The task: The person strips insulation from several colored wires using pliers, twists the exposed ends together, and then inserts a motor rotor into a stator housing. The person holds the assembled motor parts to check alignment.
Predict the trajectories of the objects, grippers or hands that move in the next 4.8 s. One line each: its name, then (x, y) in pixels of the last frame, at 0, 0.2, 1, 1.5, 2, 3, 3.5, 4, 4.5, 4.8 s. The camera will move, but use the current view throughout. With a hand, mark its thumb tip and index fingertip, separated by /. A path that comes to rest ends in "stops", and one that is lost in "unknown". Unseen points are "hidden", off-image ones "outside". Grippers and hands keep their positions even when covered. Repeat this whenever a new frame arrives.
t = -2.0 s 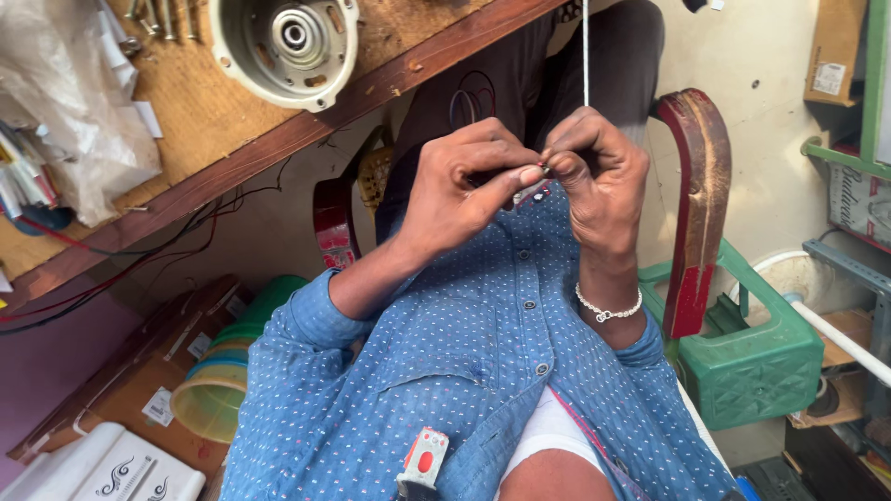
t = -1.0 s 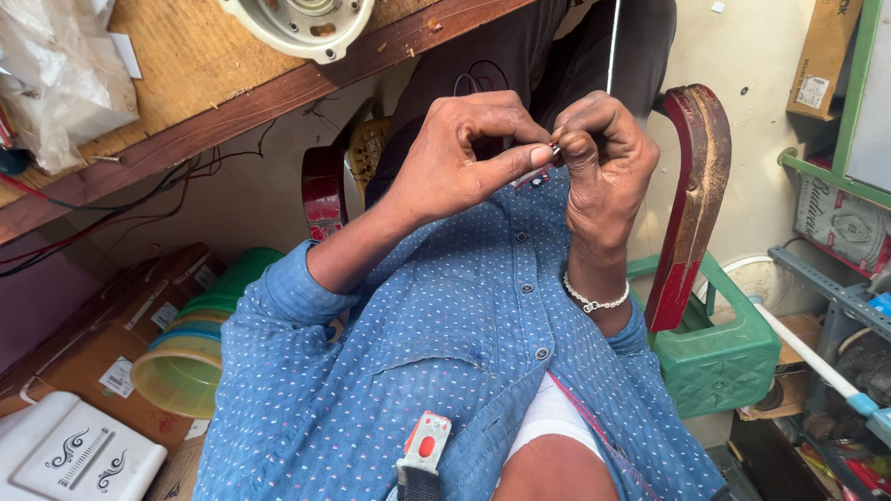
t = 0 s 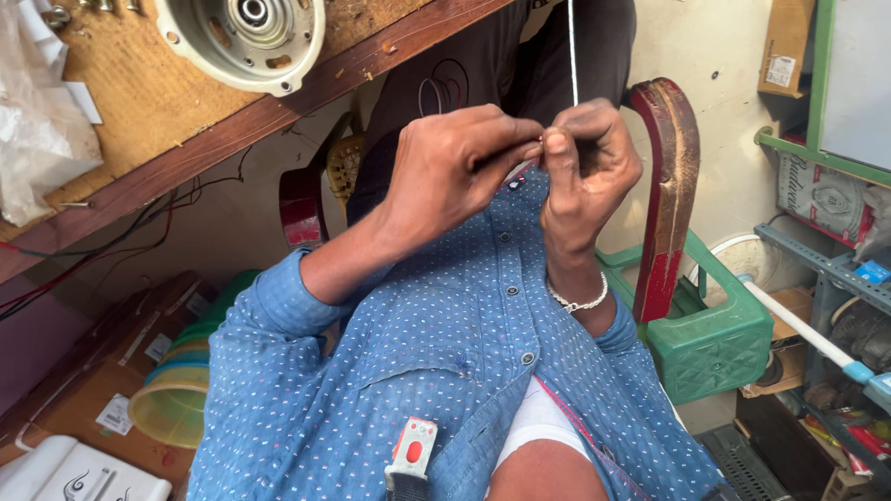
bundle of colored wires: (539, 143) (538, 148) (517, 169) (509, 170) (517, 156) (530, 132) (451, 133) (515, 137) (515, 196) (582, 179)
left hand: (538, 154)/(539, 130) (516, 159)/(535, 130) (491, 170)/(505, 150) (491, 174)/(501, 157) (505, 159)/(509, 145) (519, 147)/(527, 129) (379, 17)/(429, 30) (160, 58)/(150, 11) (192, 116)/(137, 47) (586, 196)/(587, 172)
right hand: (555, 130)/(561, 138) (564, 133)/(553, 144) (519, 167)/(526, 169) (508, 172)/(526, 162) (501, 176)/(529, 140) (543, 120)/(547, 128) (458, 170)/(462, 126) (632, 183)/(625, 182) (594, 210)/(595, 202) (600, 189)/(603, 180)

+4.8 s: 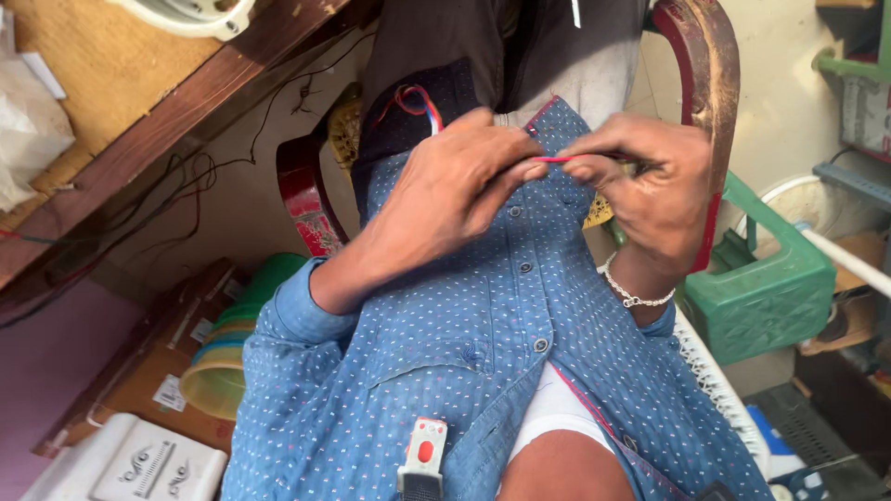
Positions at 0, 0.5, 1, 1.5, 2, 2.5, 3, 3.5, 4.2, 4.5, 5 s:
bundle of colored wires: (540, 159) (573, 181) (570, 105) (582, 138) (605, 146) (561, 152) (555, 92) (581, 127) (576, 101) (587, 125) (544, 150)
left hand: (540, 180)/(540, 152) (547, 189)/(559, 214) (516, 121)/(535, 155) (541, 163)/(554, 163) (554, 181)/(577, 148) (532, 161)/(541, 145) (519, 128)/(539, 134) (561, 139)/(572, 146) (572, 139)/(581, 119) (575, 157)/(588, 126) (541, 159)/(536, 146)
right hand: (562, 166)/(569, 153) (640, 166)/(640, 161) (654, 155)/(625, 132) (638, 99)/(622, 106) (879, 152)/(880, 124) (607, 150)/(598, 134) (617, 127)/(614, 111) (612, 93)/(622, 74) (620, 77)/(588, 75) (623, 112)/(592, 109) (570, 162)/(568, 137)

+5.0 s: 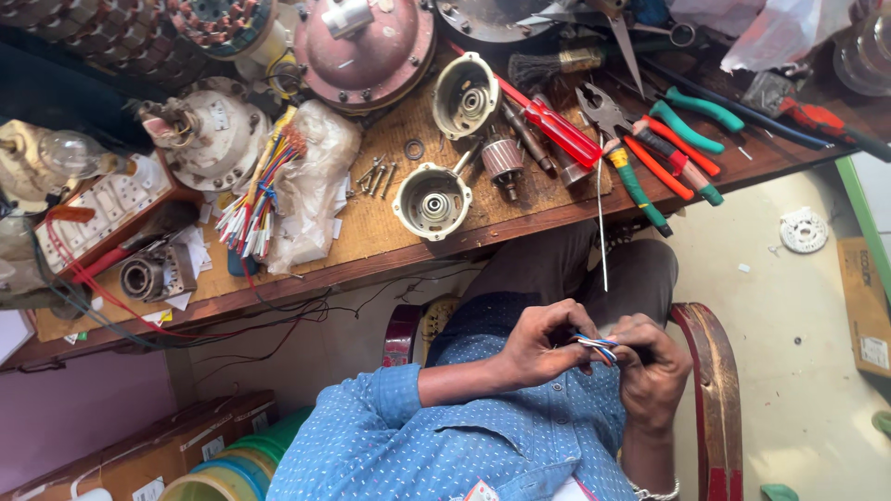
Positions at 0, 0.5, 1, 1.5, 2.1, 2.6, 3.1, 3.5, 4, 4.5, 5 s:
bundle of colored wires: (596, 345) (591, 352) (580, 365) (611, 306) (594, 310) (575, 292) (591, 373) (578, 387) (607, 382) (694, 373) hidden
left hand: (594, 349)/(592, 342) (595, 361)/(615, 341) (590, 366)/(602, 357) (610, 314)/(608, 315) (591, 317)/(600, 317) (573, 310)/(584, 301) (575, 385)/(593, 361) (535, 384)/(570, 368) (529, 362)/(560, 348) (495, 360)/(499, 323) (480, 374)/(490, 348)
right hand: (612, 353)/(611, 344) (610, 358)/(609, 356) (600, 363)/(600, 368) (621, 314)/(623, 308) (599, 326)/(623, 310) (579, 306)/(590, 294) (610, 389)/(603, 392) (628, 406)/(617, 412) (683, 418)/(682, 431) (753, 426)/(742, 404) (613, 190)/(596, 148)

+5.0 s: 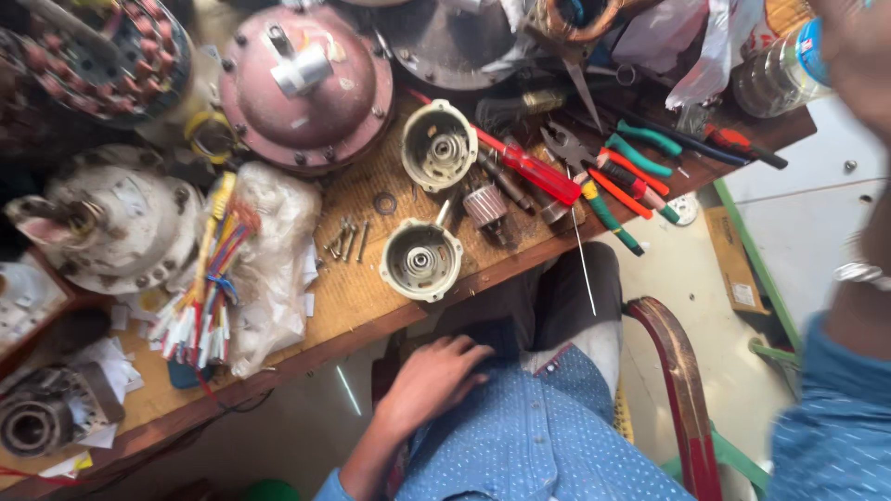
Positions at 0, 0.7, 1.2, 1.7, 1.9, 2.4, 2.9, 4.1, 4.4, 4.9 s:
motor rotor with shaft: (484, 206) (484, 206) (484, 206) (484, 206) (484, 206) (484, 206) (484, 206) hidden hidden (461, 139)
cream motor housing with side pin: (420, 260) (420, 260) (420, 260) (420, 260) (420, 260) (420, 260) (420, 260) (336, 214) (341, 230) (220, 272)
cream motor housing cover: (439, 145) (439, 145) (439, 145) (439, 145) (439, 145) hidden hidden (406, 83) hidden hidden
left hand: (484, 379)/(488, 347) (411, 346)/(399, 322) (415, 380)/(388, 357) (382, 403)/(365, 376) (363, 390)/(349, 363) (307, 453)/(289, 424) (308, 306)/(146, 270) (246, 255)/(181, 216) (266, 232)/(238, 202) (230, 269)/(203, 203)
right hand: (676, 181)/(661, 129) (679, 302)/(678, 292) (671, 291)/(672, 287) (680, 274)/(680, 261) (670, 266)/(662, 257) (611, 259)/(596, 259) (645, 264)/(627, 263) (382, 4)/outside (323, 120)/(322, 96) (398, 142)/(416, 67)

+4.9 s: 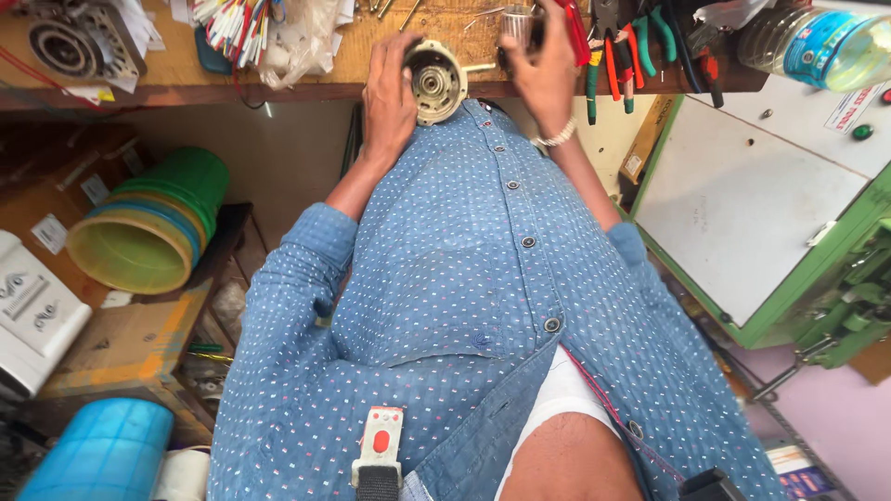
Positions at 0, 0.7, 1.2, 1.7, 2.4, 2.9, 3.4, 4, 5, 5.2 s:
motor rotor with shaft: (519, 31) (502, 64) (494, 82) (467, 86) (477, 66) (487, 67) (491, 85) (493, 61) (515, 93) (516, 102)
cream motor housing with side pin: (432, 84) (459, 77) stops
left hand: (403, 70)/(417, 30) (511, 90)/(505, 42) (507, 119)/(499, 45) (468, 114)/(477, 41) (476, 102)/(460, 26) (468, 69)/(485, 37) (491, 118)/(508, 56) (480, 70)/(482, 26) (404, 47)/(490, 66) (439, 80)/(495, 84)
right hand: (509, 39)/(545, 4) (536, 83)/(534, 48) (578, 89)/(566, 43) (601, 64)/(593, 56) (494, 118)/(506, 14) (531, 77)/(495, 42) (537, 89)/(471, 93) (509, 104)/(479, 51) (491, 134)/(518, 77) (492, 143)/(517, 83)

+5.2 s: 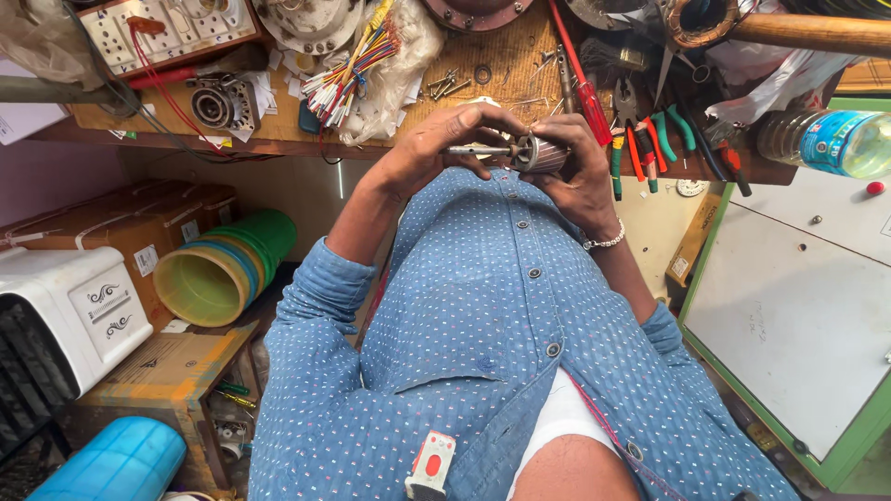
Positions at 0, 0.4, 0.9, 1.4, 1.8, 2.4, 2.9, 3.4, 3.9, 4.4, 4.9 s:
motor rotor with shaft: (539, 153) (541, 162) (535, 164) (534, 142) (535, 148) (542, 135) (541, 133) (633, 148) (635, 163) (640, 164) (630, 164)
cream motor housing with side pin: (482, 104) (482, 104) (482, 104) (482, 104) (482, 104) (482, 104) (482, 104) (482, 104) (487, 103) (486, 79) (478, 89)
left hand: (472, 112)/(517, 126) (470, 170)/(528, 146) (467, 156)/(525, 142) (434, 78)/(465, 72) (518, 148)/(545, 105) (519, 133)/(540, 102) (414, 84)/(505, 83) (465, 147)/(443, 93) (516, 145)/(482, 77) (493, 115)/(466, 48) (504, 121)/(475, 51)
right hand: (517, 182)/(537, 131) (526, 193)/(536, 137) (525, 194)/(532, 141) (560, 136)/(527, 133) (573, 115)/(525, 157) (569, 131)/(531, 122) (549, 164)/(542, 114) (667, 150)/(639, 134) (670, 171)/(635, 152) (671, 182)/(645, 153) (659, 174)/(635, 148)

